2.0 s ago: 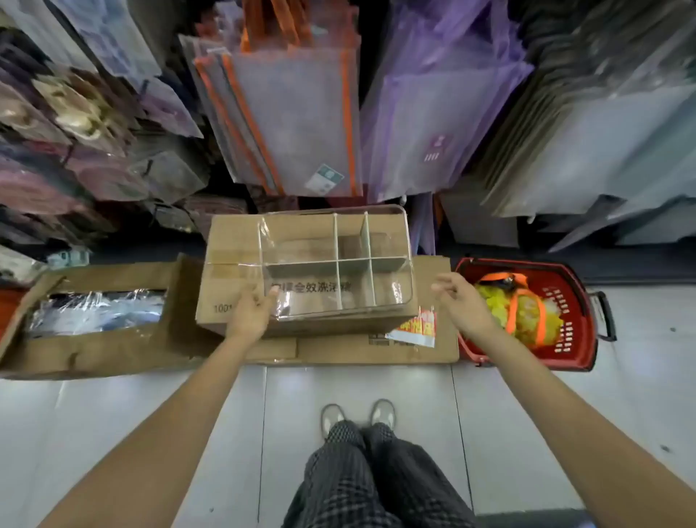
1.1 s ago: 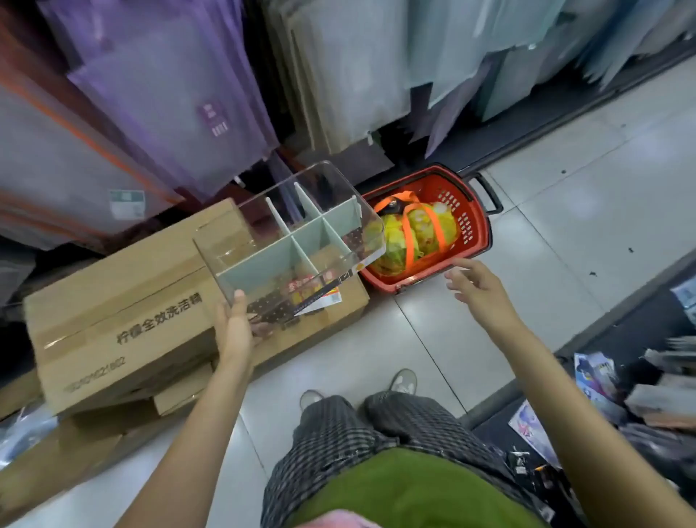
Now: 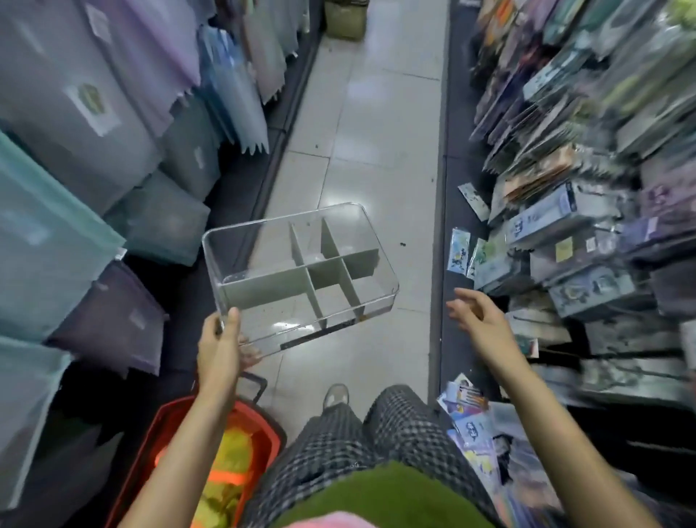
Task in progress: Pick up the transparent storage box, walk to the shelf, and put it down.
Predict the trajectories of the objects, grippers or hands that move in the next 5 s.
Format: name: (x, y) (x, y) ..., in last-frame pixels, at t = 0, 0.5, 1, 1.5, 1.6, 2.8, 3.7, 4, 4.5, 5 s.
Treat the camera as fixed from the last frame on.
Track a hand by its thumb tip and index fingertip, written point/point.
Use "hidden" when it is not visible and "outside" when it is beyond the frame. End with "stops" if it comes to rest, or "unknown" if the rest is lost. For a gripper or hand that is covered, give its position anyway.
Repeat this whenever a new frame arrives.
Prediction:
transparent storage box with dividers: (301, 278) (372, 107) (366, 11) outside outside outside outside outside outside outside
left hand: (235, 308)/(236, 312) (329, 95)/(327, 104) outside/(337, 3) outside outside outside outside outside outside outside
right hand: (453, 303)/(450, 293) (488, 144)/(486, 141) outside outside outside outside outside outside outside outside

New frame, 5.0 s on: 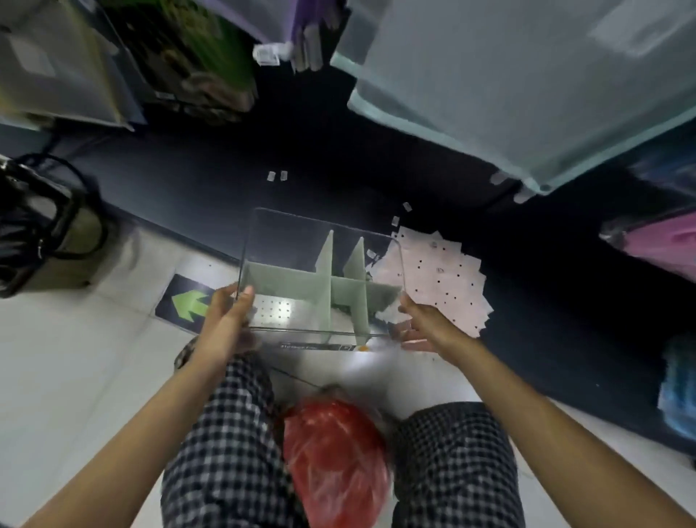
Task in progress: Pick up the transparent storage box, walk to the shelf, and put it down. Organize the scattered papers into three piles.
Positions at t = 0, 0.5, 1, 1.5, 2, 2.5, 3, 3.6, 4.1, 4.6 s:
transparent storage box with dividers: (323, 283) (314, 229) (303, 210) (296, 207) stops
fanned pile of pink dotted bags: (435, 283) (435, 283) (435, 283) (433, 294) (486, 310) stops
small pink dotted bag: hidden hidden hidden hidden hidden (474, 314) (411, 286) (388, 273) (384, 315) hidden
small pink dotted bag: hidden hidden hidden hidden hidden hidden hidden (486, 332) (404, 286) (400, 287)
left hand: (250, 287)/(246, 288) (268, 228)/(257, 229) (276, 222)/(257, 217) (343, 272)/(344, 255) (377, 301)/(383, 283) (382, 313)/(386, 293) (400, 300)/(401, 279) (392, 298)/(397, 278) (387, 263)/(379, 246) (399, 309)/(395, 293)
right hand: (399, 294)/(394, 308) (350, 253)/(347, 257) (335, 247)/(343, 244) (393, 304)/(385, 284) (455, 320)/(451, 305) (483, 318)/(483, 308) (421, 299)/(417, 292) (490, 313)/(499, 310) (420, 272)/(423, 276) (456, 309)/(479, 296)

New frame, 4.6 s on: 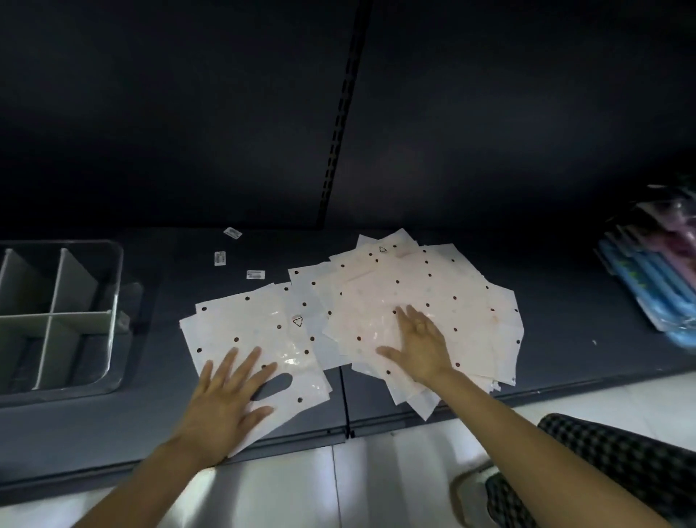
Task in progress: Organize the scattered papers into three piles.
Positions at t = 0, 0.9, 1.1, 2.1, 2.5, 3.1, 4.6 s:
fanned pile of pink dotted bags: (419, 316) (421, 315) (438, 309) (505, 315) stops
small pink dotted bag: (259, 354) (240, 351) (226, 348) (203, 360) (196, 362) stops
large pink dotted bag: hidden hidden hidden hidden (465, 372) (306, 357) hidden
left hand: (276, 398)/(269, 372) (302, 389)/(303, 351) (286, 387)/(285, 353) (301, 400)/(286, 355) (340, 383)/(323, 338) (270, 321)/(239, 287) (283, 408)/(274, 390)
right hand: (378, 343)/(399, 305) (309, 367)/(302, 332) (345, 343)/(337, 317) (465, 342)/(473, 320) (431, 303)/(443, 325) (460, 330)/(475, 309) (327, 371)/(319, 340)

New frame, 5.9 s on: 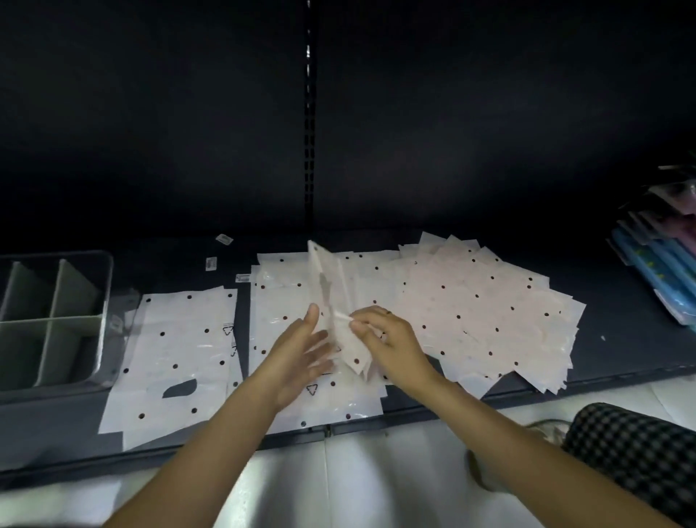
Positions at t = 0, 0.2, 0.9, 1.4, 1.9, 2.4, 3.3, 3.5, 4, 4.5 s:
large pink dotted bag: (339, 314) (298, 329) (296, 342) (299, 293) (303, 332) (303, 331) (298, 334) stops
small pink dotted bag: hidden hidden hidden hidden hidden (469, 323) (181, 353) (178, 354) (169, 354) (142, 356)
small pink dotted bag: hidden hidden hidden hidden hidden hidden hidden hidden (449, 319) (250, 353)
left hand: (320, 308)/(329, 321) (300, 315)/(301, 307) (285, 400)/(272, 410) (249, 307)/(254, 331) (246, 332)/(239, 311) (318, 386)/(316, 354) (159, 362)/(127, 318) (216, 371)/(204, 332) (230, 354)/(219, 325) (224, 345)/(209, 299)
right hand: (351, 324)/(341, 326) (359, 328)/(348, 341) (340, 304)/(317, 287) (326, 285)/(309, 271) (425, 314)/(439, 291) (446, 309)/(446, 316) (470, 330)/(471, 321) (460, 327)/(472, 322) (445, 300)/(439, 310) (369, 320)/(367, 314)

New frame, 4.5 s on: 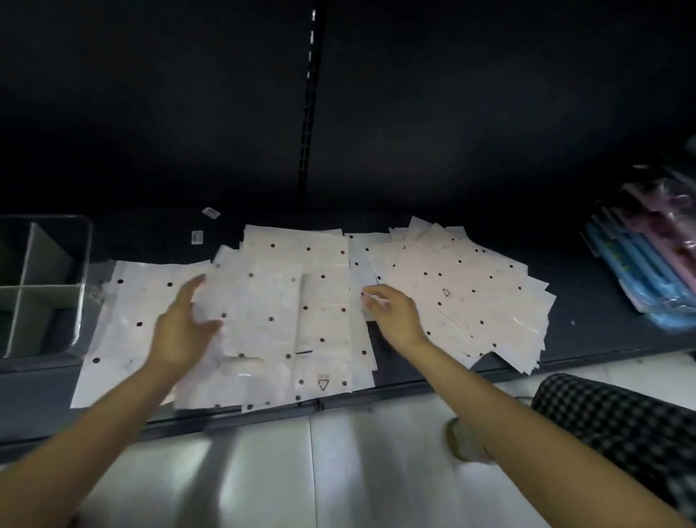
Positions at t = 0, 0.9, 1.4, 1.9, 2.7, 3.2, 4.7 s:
small pink dotted bag: (245, 327) (163, 326) (163, 326) hidden hidden hidden hidden
small pink dotted bag: hidden (417, 281) (222, 312) (174, 329) (158, 326) stops
large pink dotted bag: hidden hidden hidden (446, 298) (304, 299) (304, 299) hidden
large pink dotted bag: hidden hidden hidden hidden hidden (459, 313) (303, 324)
left hand: (217, 319)/(201, 271) (279, 326)/(276, 297) (172, 306)/(173, 272) (149, 318)/(134, 275) (251, 342)/(224, 306) (274, 361)/(267, 361) (264, 322)/(263, 301)
right hand: (364, 298)/(361, 292) (401, 289)/(395, 282) (401, 303)/(406, 287) (454, 301)/(452, 305) (353, 299)/(348, 290) (457, 311)/(459, 313) (429, 295)/(429, 303)

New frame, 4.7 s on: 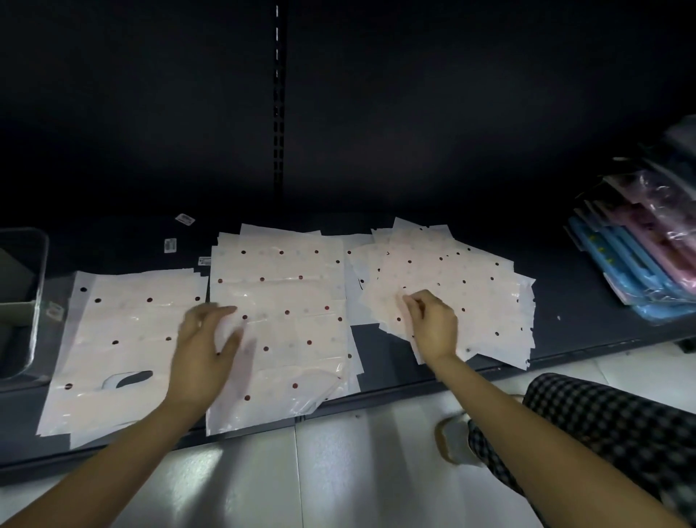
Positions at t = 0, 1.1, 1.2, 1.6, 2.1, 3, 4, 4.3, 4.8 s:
large pink dotted bag: (280, 332) (257, 274) (257, 274) (257, 274) (257, 274) hidden hidden hidden hidden
small pink dotted bag: (424, 310) (183, 434) (203, 404) (141, 346) (136, 345) (142, 330) (114, 339) (127, 349) (128, 347)
large pink dotted bag: hidden hidden hidden hidden (415, 309) (285, 334) (278, 325) stops
left hand: (237, 332)/(236, 310) (223, 372)/(233, 346) (213, 348)/(225, 334) (86, 307)/(83, 265) (94, 286)/(75, 275) (157, 327)/(144, 286) (119, 285)/(120, 258) (173, 346)/(165, 294) (291, 400)/(296, 346)
right hand: (410, 297)/(411, 305) (238, 329)/(227, 318) (224, 319)/(212, 302) (397, 321)/(418, 296) (417, 305)/(419, 328) (271, 345)/(271, 313) (174, 408)/(149, 395) (227, 372)/(225, 354) (435, 317)/(438, 309)

